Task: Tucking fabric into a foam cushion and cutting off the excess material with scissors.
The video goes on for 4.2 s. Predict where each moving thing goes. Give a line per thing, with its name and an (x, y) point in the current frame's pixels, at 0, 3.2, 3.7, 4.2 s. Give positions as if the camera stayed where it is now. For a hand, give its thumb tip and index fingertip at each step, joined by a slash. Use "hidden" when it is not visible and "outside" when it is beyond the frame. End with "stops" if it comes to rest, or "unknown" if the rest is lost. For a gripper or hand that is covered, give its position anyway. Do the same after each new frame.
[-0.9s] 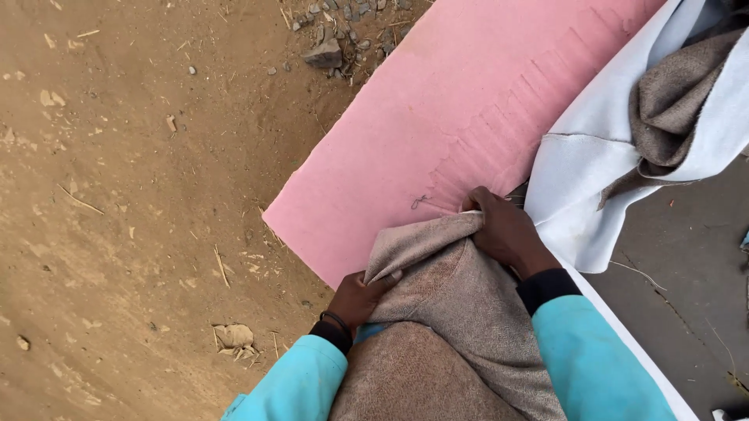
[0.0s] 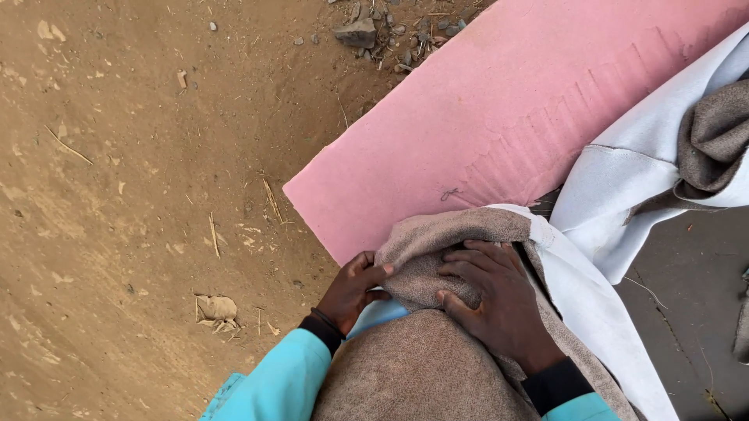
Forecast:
grey-brown upholstery cover with white backing: (456, 322) (450, 400) (446, 414) (461, 333)
right hand: (439, 294)/(440, 272) (500, 336)/(476, 295) (475, 350)/(458, 317) (559, 406)/(575, 343)

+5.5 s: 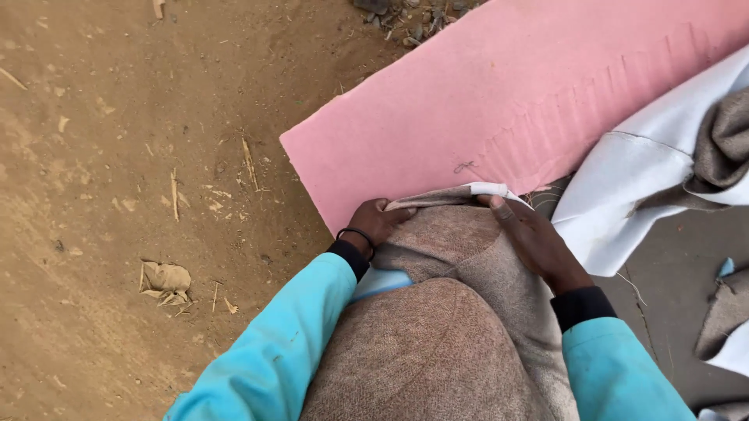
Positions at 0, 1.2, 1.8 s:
grey-brown upholstery cover with white backing: (439, 316) (447, 307) (421, 333)
left hand: (411, 214)/(401, 218) (368, 215)/(353, 212) (355, 272)/(349, 279)
right hand: (486, 194)/(470, 196) (496, 173)/(506, 150) (464, 248)/(453, 240)

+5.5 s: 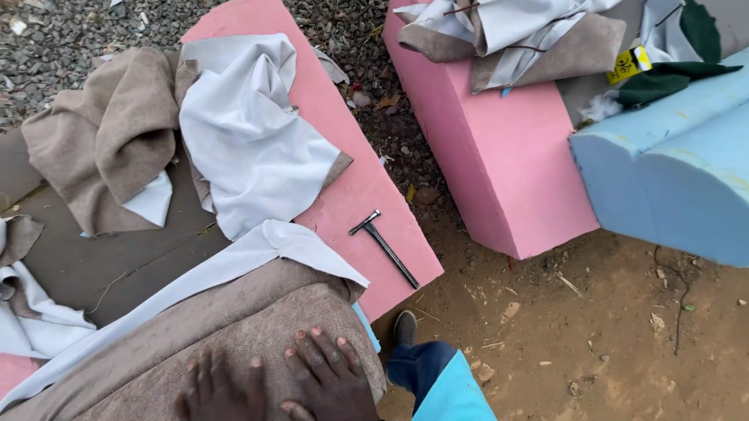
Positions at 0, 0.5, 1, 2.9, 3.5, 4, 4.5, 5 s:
grey-brown upholstery cover with white backing: (222, 339) (171, 406) (171, 418) outside outside stops
black-handled scissors: hidden hidden hidden (228, 200) (373, 418) outside outside outside
left hand: (268, 359)/(229, 343) (337, 309)/(306, 297) (334, 312)/(304, 301) (282, 309)/(278, 302) (353, 405)/(394, 363) outside outside outside
right hand: (280, 401)/(289, 353) (429, 281)/(434, 278) (384, 207)/(409, 195) (203, 197)/(209, 191) (356, 366)/(353, 347) outside outside outside

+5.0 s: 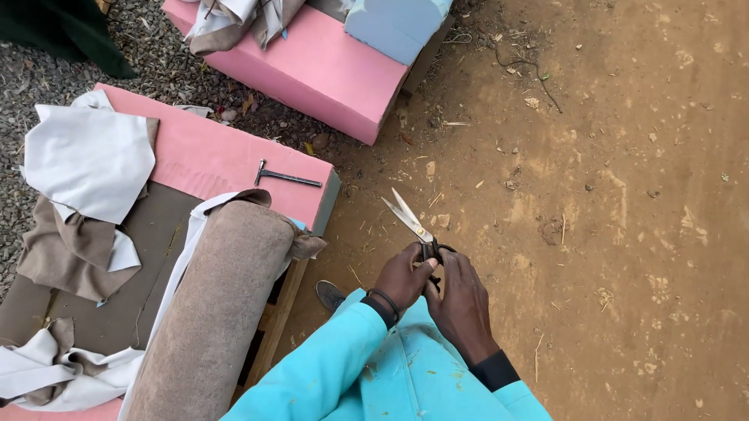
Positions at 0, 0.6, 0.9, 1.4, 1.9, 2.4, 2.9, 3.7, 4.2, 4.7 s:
black-handled scissors: (425, 239) (444, 263) (455, 260) (466, 343) (419, 375) outside outside outside outside outside
left hand: (434, 259)/(431, 252) (433, 278)/(431, 274) (455, 282)/(446, 266) (461, 355)/(466, 348) (409, 370)/(412, 370) outside/(437, 416) (346, 408)/(350, 404) outside outside outside
right hand: (426, 282)/(438, 251) (455, 294)/(463, 277) (436, 305)/(455, 286) (440, 379)/(468, 360) (384, 400)/(423, 401) outside outside outside outside outside

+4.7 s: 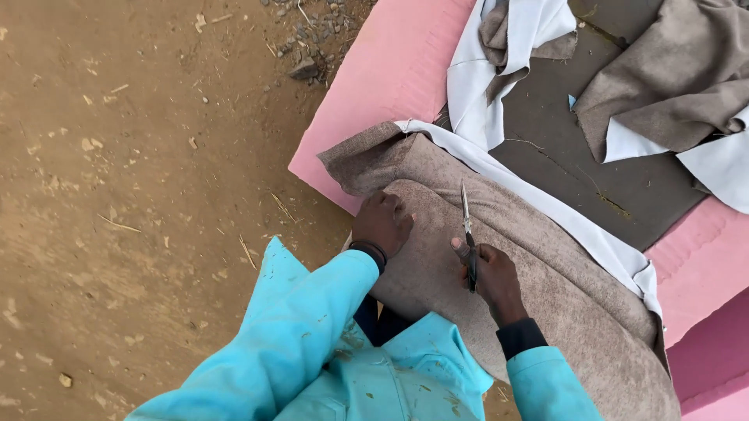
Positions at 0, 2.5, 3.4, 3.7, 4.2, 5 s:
grey-brown upholstery cover with white backing: (515, 263) (484, 208) (482, 212) (483, 209) stops
black-handled scissors: (468, 234) (434, 183) (430, 191) (433, 185) (436, 180) (434, 188)
left hand: (410, 217)/(400, 204) (426, 149)/(427, 150) (425, 147)/(427, 148) (427, 140)/(428, 144) (414, 143)/(417, 146) (406, 145)/(404, 150)
right hand: (452, 243)/(461, 267) (444, 180)/(424, 211) (435, 193)/(425, 218) (448, 183)/(424, 210) (454, 179)/(427, 205) (452, 184)/(422, 211)

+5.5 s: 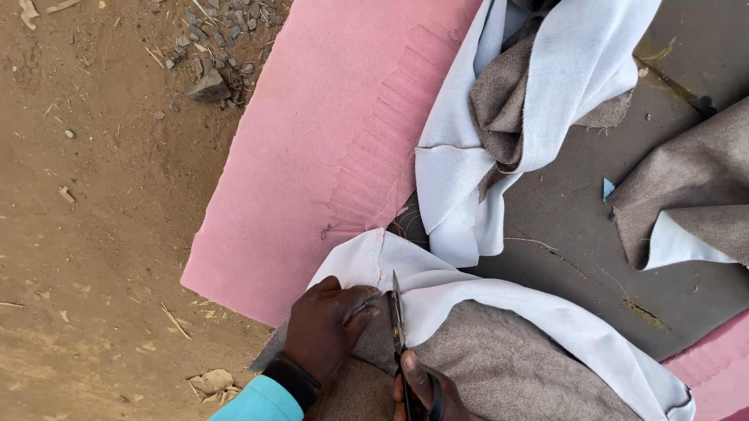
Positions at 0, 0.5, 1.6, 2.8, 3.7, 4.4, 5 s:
grey-brown upholstery cover with white backing: (491, 351) (476, 347) (475, 348) (451, 335) (449, 331) (445, 331) (474, 329)
black-handled scissors: (399, 345) (399, 349) (392, 318) (490, 339) (541, 210) (518, 229) (518, 229)
left hand: (374, 314)/(376, 296) (372, 306)/(374, 301) (364, 308)/(367, 279) (388, 259)/(379, 230) (368, 242)/(376, 230) (371, 233)/(363, 228) (362, 237)/(362, 222)
right hand: (411, 353)/(397, 399) (403, 385)/(396, 382) (413, 311)/(379, 359) (476, 362)/(489, 357) (524, 251)/(530, 220) (430, 253)/(437, 222) (374, 256)/(374, 230)

